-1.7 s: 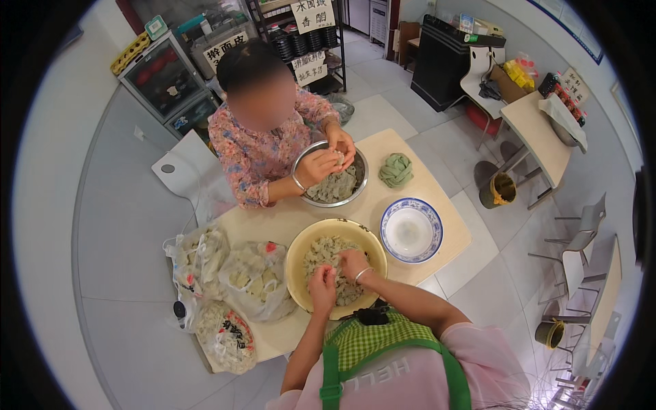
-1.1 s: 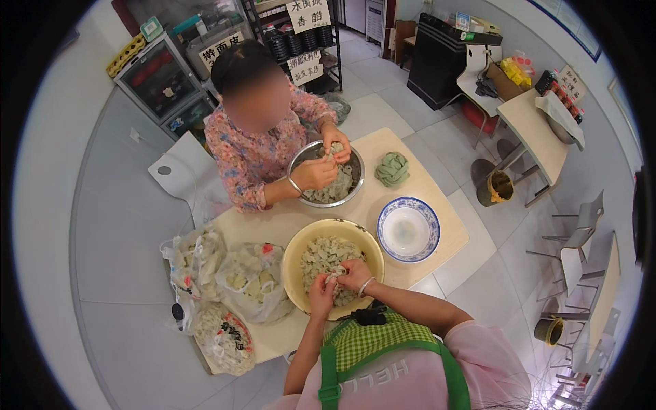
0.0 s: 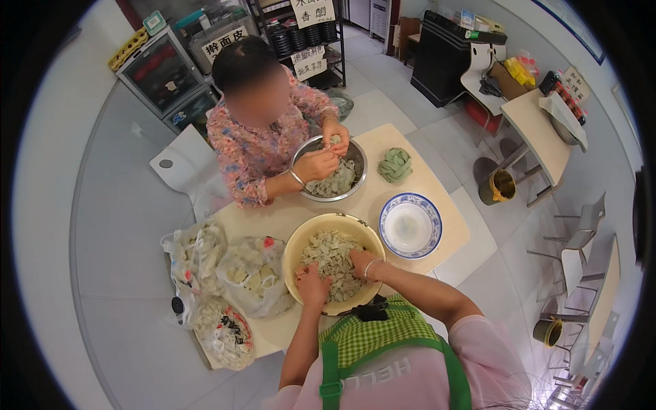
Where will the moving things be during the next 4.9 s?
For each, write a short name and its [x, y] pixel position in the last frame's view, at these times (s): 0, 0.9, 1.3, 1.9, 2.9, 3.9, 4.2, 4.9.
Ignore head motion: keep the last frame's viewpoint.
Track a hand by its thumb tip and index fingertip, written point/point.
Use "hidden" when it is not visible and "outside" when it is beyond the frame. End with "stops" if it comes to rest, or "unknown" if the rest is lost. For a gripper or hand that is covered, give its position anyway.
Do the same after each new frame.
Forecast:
handful of pale gluten slices: hidden hidden hidden hidden hidden hidden [257, 265] [296, 271]
left hand: [326, 276]/[319, 268] [309, 276]/[305, 269] [303, 279]/[301, 274] [327, 273]/[324, 271] [263, 283]/[258, 283] [254, 253]/[237, 253] [250, 256]/[225, 251] [286, 276]/[280, 259]
right hand: [355, 274]/[351, 258] [346, 266]/[340, 263] [330, 289]/[327, 285] [342, 259]/[340, 257] [344, 279]/[343, 275] [341, 280]/[342, 276] [339, 273]/[336, 265] [306, 277]/[301, 262]

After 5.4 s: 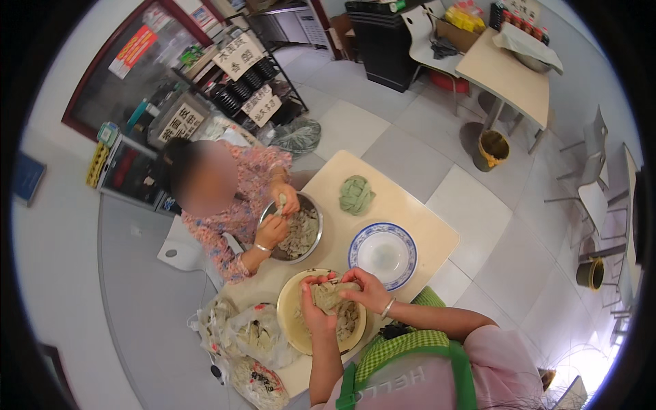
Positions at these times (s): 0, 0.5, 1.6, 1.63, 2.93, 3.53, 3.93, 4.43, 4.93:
handful of pale gluten slices: [329, 295] [361, 282] [352, 261] [352, 262] [373, 272] [381, 268] hidden hidden hidden
left hand: [304, 286]/[316, 282] [375, 268]/[369, 264] [365, 249]/[360, 248] [365, 250]/[361, 249] [383, 255]/[380, 264] [387, 252]/[383, 262] [395, 244]/[392, 255] [396, 239]/[395, 250] [396, 238]/[396, 247]
right hand: [343, 288]/[341, 281] [344, 251]/[343, 265] [355, 248]/[349, 255] [355, 248]/[349, 256] [354, 251]/[354, 262] [361, 258]/[363, 263] [392, 254]/[392, 259] [398, 239]/[398, 244] [394, 233]/[394, 238]

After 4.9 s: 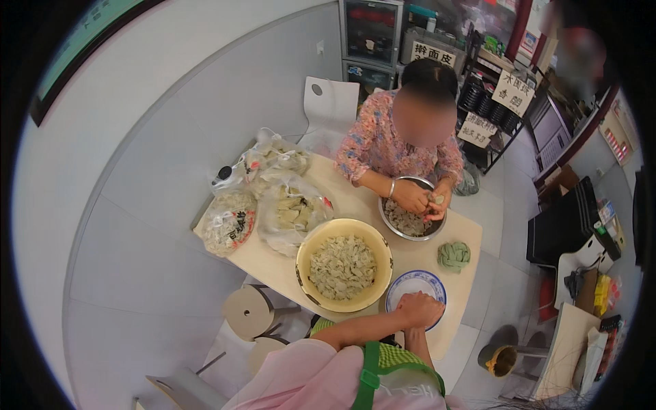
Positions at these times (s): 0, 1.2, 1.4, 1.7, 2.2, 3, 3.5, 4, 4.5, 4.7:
handful of pale gluten slices: hidden [294, 206] [343, 243] [387, 278] [395, 280] [405, 284] [411, 276] hidden hidden hidden
left hand: [440, 308]/[430, 311] [291, 204]/[291, 206] [340, 242]/[337, 239] [403, 285]/[406, 273] [433, 297]/[424, 297] [432, 283]/[424, 286] [435, 291]/[431, 290] [439, 289]/[424, 293] [428, 281]/[413, 285] [428, 281]/[414, 285]
right hand: [435, 303]/[431, 305] [367, 247]/[362, 244] [361, 245]/[355, 241] [398, 270]/[386, 266] [415, 273]/[408, 270] [412, 276]/[404, 268] [419, 274]/[415, 268] [415, 277]/[411, 274] [405, 279]/[397, 270] [403, 273]/[400, 263]

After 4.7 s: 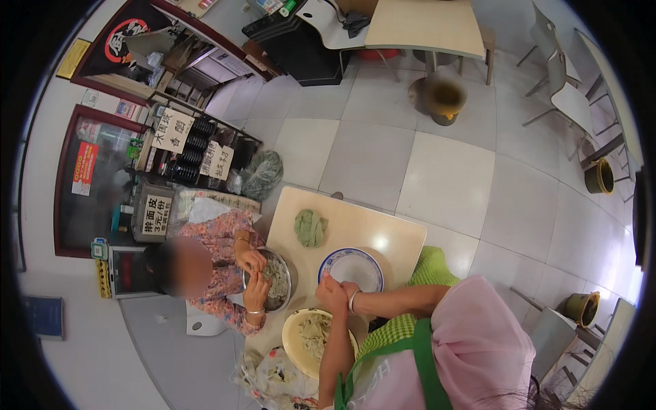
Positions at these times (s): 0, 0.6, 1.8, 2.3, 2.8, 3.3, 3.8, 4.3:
handful of pale gluten slices: hidden hidden hidden hidden hidden [314, 312] [308, 338] [308, 338]
left hand: [326, 274]/[335, 282] [330, 282]/[329, 283] [318, 269]/[330, 278] [319, 270]/[330, 280] [326, 265]/[335, 269] [302, 317]/[305, 314] [300, 371]/[294, 369] [286, 364]/[281, 362]
right hand: [333, 280]/[322, 287] [320, 277]/[315, 289] [339, 282]/[341, 291] [341, 280]/[342, 290] [348, 271]/[343, 278] [320, 304]/[312, 297] [322, 323]/[315, 320] [307, 323]/[308, 323]

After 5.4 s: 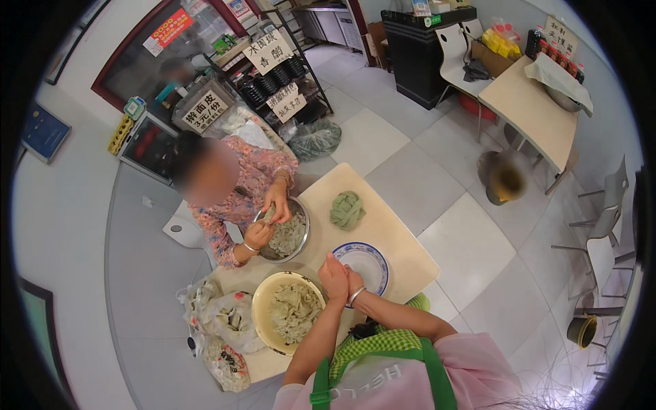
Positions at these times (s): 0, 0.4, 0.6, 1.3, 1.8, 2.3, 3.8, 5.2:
pale gluten slice: hidden hidden hidden hidden [317, 296] [302, 308] [301, 314] [305, 309]
left hand: [329, 254]/[343, 270] [343, 252]/[348, 267] [342, 255]/[348, 269] [339, 260]/[349, 269] [316, 298]/[311, 290] [294, 316]/[302, 322] [298, 318]/[303, 322] [289, 318]/[298, 331]
right hand: [345, 264]/[334, 267] [344, 268]/[333, 268] [347, 272]/[337, 270] [355, 270]/[345, 274] [325, 294]/[321, 290] [303, 301]/[308, 295] [304, 318]/[302, 309] [314, 298]/[309, 298]

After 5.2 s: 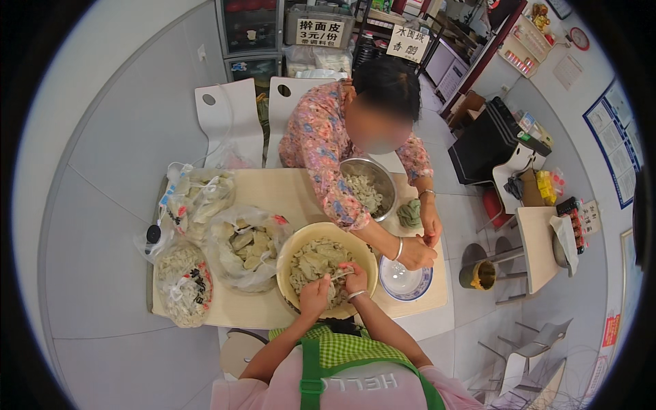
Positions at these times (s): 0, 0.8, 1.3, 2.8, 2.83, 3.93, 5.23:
pale gluten slice: [338, 275] [327, 282] [348, 267] [325, 281] [325, 281] [327, 276] [327, 275]
left hand: [327, 276]/[322, 293] [316, 277]/[315, 282] [324, 281]/[322, 289] [323, 278]/[319, 280] [322, 279]/[319, 282] [326, 280]/[323, 272] [322, 273]/[320, 279]
right hand: [345, 268]/[341, 265] [321, 288]/[325, 277] [342, 268]/[342, 267] [323, 285]/[327, 278] [323, 286]/[326, 278] [329, 283]/[330, 272] [324, 283]/[323, 269]

